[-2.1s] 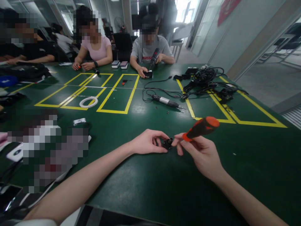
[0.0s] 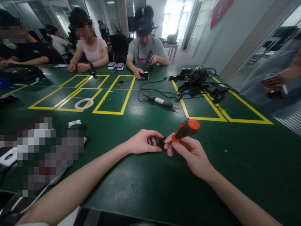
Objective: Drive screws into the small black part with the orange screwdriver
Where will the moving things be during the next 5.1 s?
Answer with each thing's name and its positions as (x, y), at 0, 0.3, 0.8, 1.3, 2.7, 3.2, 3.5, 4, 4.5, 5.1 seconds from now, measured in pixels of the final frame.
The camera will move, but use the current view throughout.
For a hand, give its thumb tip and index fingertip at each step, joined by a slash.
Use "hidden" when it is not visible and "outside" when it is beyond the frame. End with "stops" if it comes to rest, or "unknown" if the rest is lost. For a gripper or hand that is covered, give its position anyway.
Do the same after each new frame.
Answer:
orange and black screwdriver: (182, 132) (183, 142) (187, 136) (186, 132) (185, 136) (182, 140) (180, 138) (180, 136) (184, 121) (165, 137)
right hand: (172, 142)/(166, 145) (168, 145)/(169, 147) (168, 142)/(169, 146) (169, 140)/(170, 145) (173, 141)/(171, 144) (174, 142)/(175, 146) (175, 143)/(173, 139) (176, 142)/(174, 138) (179, 132)/(177, 134) (172, 138)/(172, 140)

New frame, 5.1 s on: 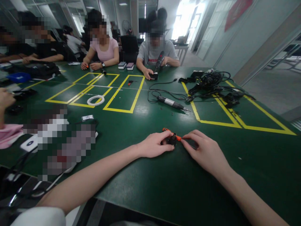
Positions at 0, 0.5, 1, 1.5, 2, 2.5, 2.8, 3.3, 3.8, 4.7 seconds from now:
orange and black screwdriver: (177, 137) (177, 136) (177, 136) (177, 136) (177, 136) (177, 136) (180, 125) (184, 129) (203, 127) (194, 131)
small black part: (171, 141) (173, 137) (177, 146) (175, 147) (177, 144) (173, 142) (174, 144) (170, 144) (171, 146) (172, 147)
left hand: (174, 149)/(174, 145) (178, 144)/(176, 137) (172, 150)/(174, 142) (173, 153)/(175, 144) (167, 150)/(177, 139) (173, 149)/(173, 141) (174, 152)/(174, 142) (176, 157)/(170, 144) (172, 155)/(169, 145) (171, 155)/(168, 147)
right hand: (182, 140)/(182, 142) (172, 144)/(173, 136) (174, 149)/(172, 143) (175, 149)/(172, 145) (176, 147)/(174, 141) (175, 148)/(170, 136) (186, 131)/(181, 125) (188, 135)/(185, 122) (188, 140)/(187, 125) (183, 143)/(184, 134)

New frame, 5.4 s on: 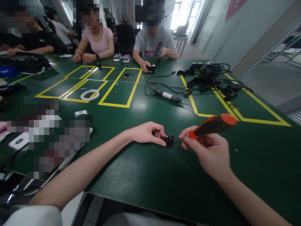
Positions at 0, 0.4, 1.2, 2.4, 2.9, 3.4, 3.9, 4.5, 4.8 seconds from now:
orange and black screwdriver: (205, 129) (202, 128) (205, 128) (208, 130) (201, 125) (201, 127) (203, 127) (199, 127) (205, 131)
left hand: (167, 147)/(165, 141) (167, 149)/(166, 141) (168, 148)/(169, 140) (166, 146)/(169, 140) (168, 147)/(168, 141) (166, 142)/(170, 139) stops

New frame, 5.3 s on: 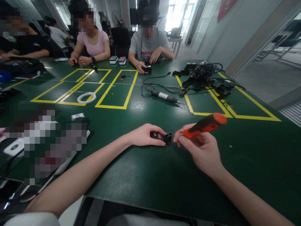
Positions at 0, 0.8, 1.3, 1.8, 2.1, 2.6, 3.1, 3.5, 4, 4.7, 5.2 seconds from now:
orange and black screwdriver: (199, 127) (189, 129) (191, 129) (194, 129) (196, 127) (191, 124) (191, 124) (193, 122) (193, 121) (194, 129) (195, 128)
right hand: (176, 137)/(179, 134) (177, 136)/(177, 145) (176, 136)/(178, 143) (174, 138)/(177, 141) (178, 136)/(177, 132) (177, 137)/(177, 134) (178, 135)/(178, 133) (179, 133)/(176, 134) (180, 133)/(177, 136) (175, 137)/(177, 138) (177, 135)/(177, 137)

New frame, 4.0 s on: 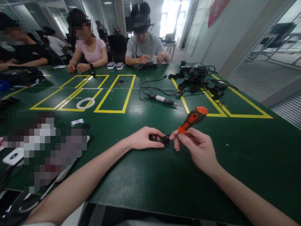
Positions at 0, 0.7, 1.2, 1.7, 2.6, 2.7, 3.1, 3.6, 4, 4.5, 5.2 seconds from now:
orange and black screwdriver: (189, 122) (190, 130) (191, 129) (190, 128) (192, 131) (191, 131) (194, 132) (195, 130) (189, 123) (191, 129) (195, 127)
left hand: (165, 148)/(167, 140) (165, 147)/(167, 140) (165, 148)/(167, 140) (165, 148)/(167, 140) (165, 148)/(166, 140) (165, 148)/(166, 141) (165, 148)/(166, 141) (165, 148)/(166, 142) (164, 148)/(165, 142) (137, 139)/(138, 121) (105, 147)/(100, 127)
right hand: (177, 134)/(175, 137) (173, 138)/(175, 140) (174, 136)/(175, 138) (175, 136)/(175, 138) (175, 139)/(175, 138) (174, 139)/(175, 139) (175, 139)/(176, 138) (175, 137)/(177, 137) stops

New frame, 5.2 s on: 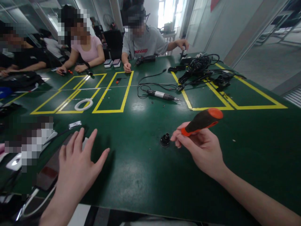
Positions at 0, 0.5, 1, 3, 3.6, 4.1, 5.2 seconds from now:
orange and black screwdriver: (196, 124) (192, 121) (194, 121) (193, 122) (197, 124) (186, 118) (192, 128)
left hand: (104, 149)/(97, 128) (73, 158)/(61, 148) (69, 157)/(62, 153) (76, 153)/(59, 141) (155, 118)/(160, 124) (169, 112)/(169, 120) (172, 135)/(171, 139)

